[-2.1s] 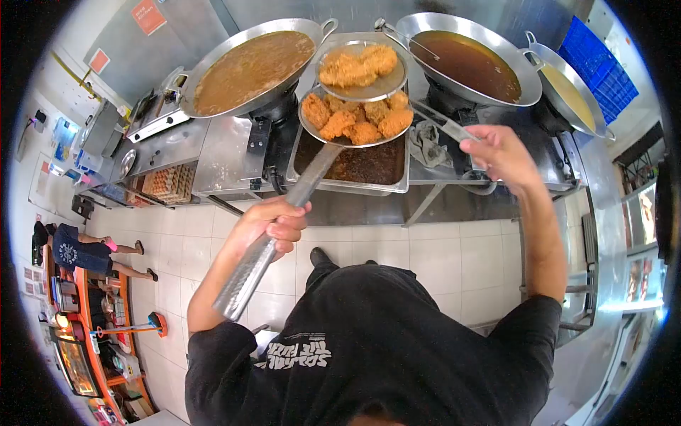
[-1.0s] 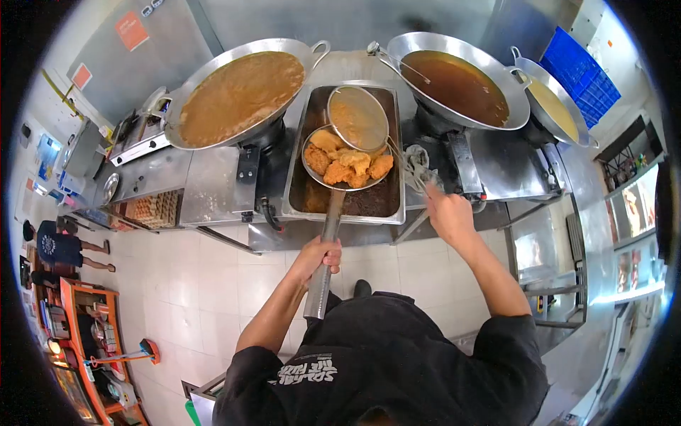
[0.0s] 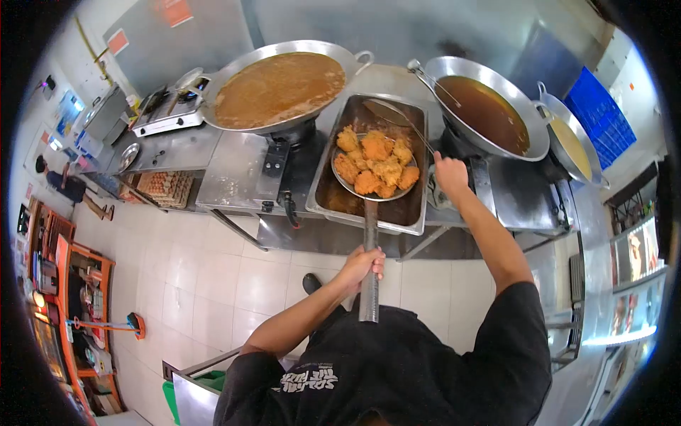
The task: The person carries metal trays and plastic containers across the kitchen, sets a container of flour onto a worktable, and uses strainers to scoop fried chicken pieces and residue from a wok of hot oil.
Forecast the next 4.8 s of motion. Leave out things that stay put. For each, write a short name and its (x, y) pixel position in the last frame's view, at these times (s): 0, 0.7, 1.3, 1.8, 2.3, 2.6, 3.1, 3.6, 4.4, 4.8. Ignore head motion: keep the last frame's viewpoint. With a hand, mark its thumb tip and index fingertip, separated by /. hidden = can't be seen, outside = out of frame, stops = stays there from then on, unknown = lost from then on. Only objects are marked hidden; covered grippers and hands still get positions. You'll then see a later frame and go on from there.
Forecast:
fine mesh strainer with wire handle: (387, 113) (377, 52) (287, 41) (287, 86) (241, 91) (223, 91) (229, 71) (222, 72) (218, 81) (215, 88)
scoop of fried chicken pieces: hidden hidden hidden hidden hidden (211, 96) (223, 66) (223, 66) (218, 76) (215, 82)
left hand: (384, 253)/(381, 251) (268, 247)/(275, 250) (206, 276)/(207, 277) (232, 334)/(227, 331) (218, 265)/(219, 268) (228, 274)/(228, 279) (226, 279)/(228, 282) (226, 284)/(227, 290) (217, 285)/(219, 291) (216, 298)/(217, 302)
right hand: (442, 167)/(442, 159) (457, 136)/(458, 124) (337, 60)/(341, 60) (320, 82)/(323, 85) (283, 86)/(286, 88) (270, 87)/(273, 89) (264, 82)/(267, 85) (259, 83)/(260, 87) (268, 85)/(270, 89) (267, 93)/(269, 96)

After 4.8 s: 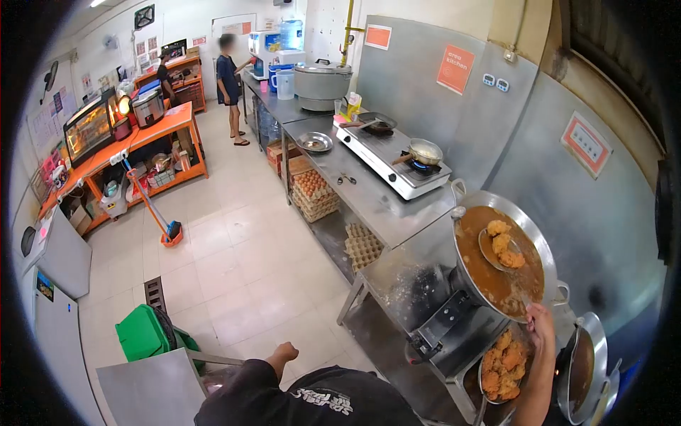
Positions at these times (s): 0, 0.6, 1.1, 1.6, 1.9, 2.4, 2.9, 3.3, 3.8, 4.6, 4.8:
fine mesh strainer with wire handle: (499, 248) (505, 251) (507, 251) (511, 247) (516, 249) (528, 262) (519, 254) (519, 252) (523, 254) stops
scoop of fried chicken pieces: (503, 244) (508, 249) (511, 248) (515, 244) (518, 246) (533, 257) (522, 251) (521, 248) (526, 251) (527, 249) (532, 250)
left hand: (295, 350)/(290, 351) (279, 370)/(276, 374) (283, 357)/(277, 356) (289, 364)/(284, 363) (294, 365)/(289, 367) (295, 365)/(289, 369) (301, 361)/(295, 363) (291, 368)/(288, 373) (297, 362)/(291, 366) (296, 361)/(289, 365) (290, 365)/(284, 369)
right hand: (530, 306)/(530, 311) (531, 309)/(532, 317) (532, 309)/(533, 316) (536, 307)/(534, 313) (539, 311)/(537, 318) (540, 319)/(541, 328) (539, 313)/(538, 319) (540, 315)/(538, 318) (544, 313)/(542, 318) (544, 316)/(544, 321) (547, 320)/(547, 326)

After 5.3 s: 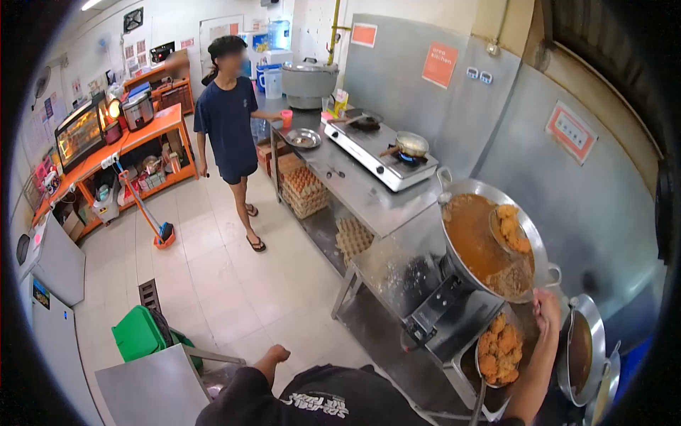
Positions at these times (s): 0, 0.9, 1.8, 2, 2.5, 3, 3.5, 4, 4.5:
fine mesh strainer with wire handle: (511, 230) (533, 256) (555, 294) (560, 299) (562, 305) (557, 306) (550, 309) (572, 334) (552, 366)
heap of fried chicken pieces: (499, 351) (499, 351) (513, 362) (515, 365) (516, 367) (515, 365) (516, 366) (517, 367) (515, 371)
scoop of fried chicken pieces: (512, 228) (530, 245) (541, 270) (545, 273) (548, 278) (542, 281) (536, 284) (565, 314) (549, 360)
left hand: (288, 354)/(283, 358) (287, 364)/(287, 363) (484, 423)/outside (486, 421)/(482, 425) (482, 421)/(477, 425) (475, 410)/(470, 414) stops
right hand: (539, 291)/(539, 298) (540, 307)/(539, 309) (556, 326)/(556, 332) (557, 332)/(556, 340) (561, 339)/(559, 342) (555, 341)/(554, 348) (549, 342)/(548, 349) (567, 383)/(563, 382) (544, 414)/(542, 414)

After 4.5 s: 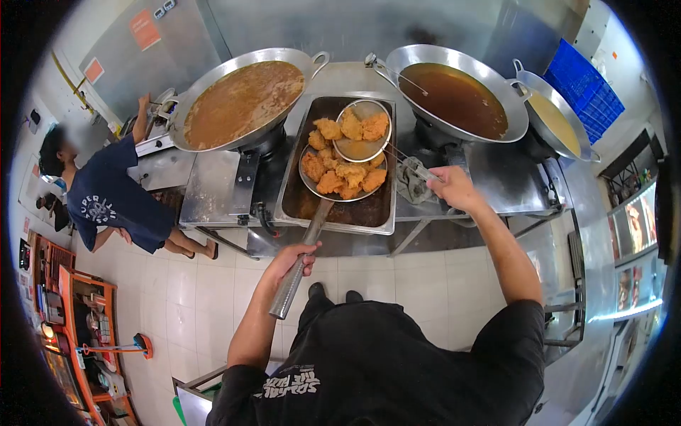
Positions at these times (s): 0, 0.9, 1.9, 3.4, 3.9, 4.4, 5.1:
large strainer with thick steel handle: (327, 202) (336, 204) (336, 205) (346, 206) stops
fine mesh strainer with wire handle: (363, 130) (345, 128) (367, 128) (360, 118) (250, 45) (236, 75) (196, 108)
scoop of fried chicken pieces: (353, 127) (330, 145) (324, 153) (319, 153) stops
left hand: (313, 247)/(320, 246) (342, 244)/(346, 245) (336, 251)/(341, 251) (365, 249)/(366, 257) (254, 287)/(252, 290) (224, 330)/(226, 335) (223, 255)/(230, 259)
right hand: (431, 183)/(431, 184) (391, 215)/(393, 202) (422, 201)/(424, 198) (412, 165)/(409, 154) (324, 77)/(325, 67) (273, 82)/(277, 82) (242, 95)/(245, 97)

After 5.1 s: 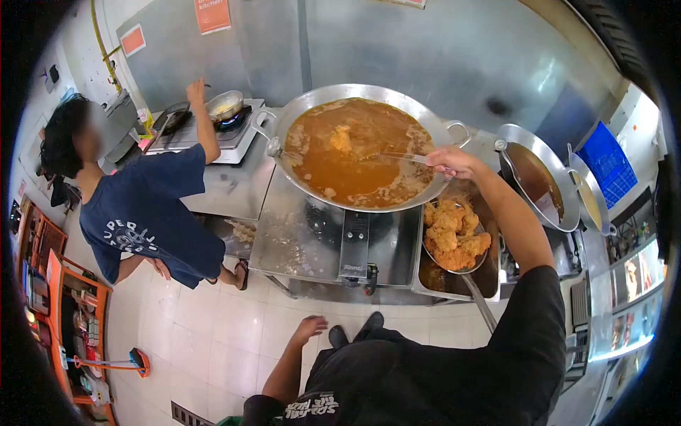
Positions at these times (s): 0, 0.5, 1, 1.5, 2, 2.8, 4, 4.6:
fine mesh strainer with wire handle: (346, 149) (378, 132) (368, 170) (331, 179) (334, 164) (385, 162) (365, 160) (381, 160)
scoop of fried chicken pieces: (340, 138) (366, 134) (358, 155) (325, 173) (329, 157) (381, 156) (363, 156) (377, 156)
left hand: (322, 318)/(325, 320) (358, 288)/(364, 293) (357, 284)/(361, 288) (356, 283)/(359, 287) stops
right hand: (429, 162)/(429, 165) (451, 162)/(444, 159) (448, 181)/(441, 180) (429, 197)/(426, 200) (418, 201)/(415, 204) (452, 198)/(458, 204) (440, 202)/(442, 208) (448, 210)/(446, 213)

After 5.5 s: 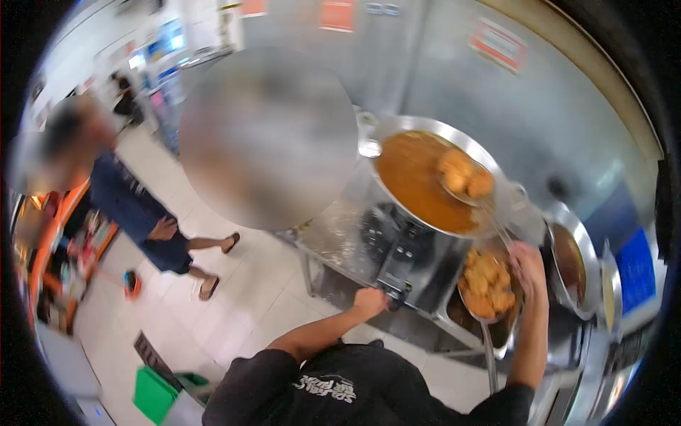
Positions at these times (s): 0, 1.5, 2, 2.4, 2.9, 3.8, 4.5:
fine mesh strainer with wire handle: (466, 181) (468, 185) (498, 210) (530, 233) (535, 244) (559, 309) (544, 297)
scoop of fried chicken pieces: (465, 175) (467, 181) (499, 206) (531, 229) (537, 241) (560, 306) (535, 312)
left hand: (386, 297)/(378, 300) (280, 307)/(281, 307) (251, 378)/(255, 376) (272, 394)/(274, 397) (474, 367)/(465, 362) (497, 372)/(495, 372) (498, 372)/(496, 372)
right hand: (512, 248)/(512, 253) (520, 248)/(522, 254) (540, 256)/(540, 264) (540, 264)/(544, 270) (539, 260)/(543, 267) (561, 346)/(559, 352) (536, 359)/(541, 349)

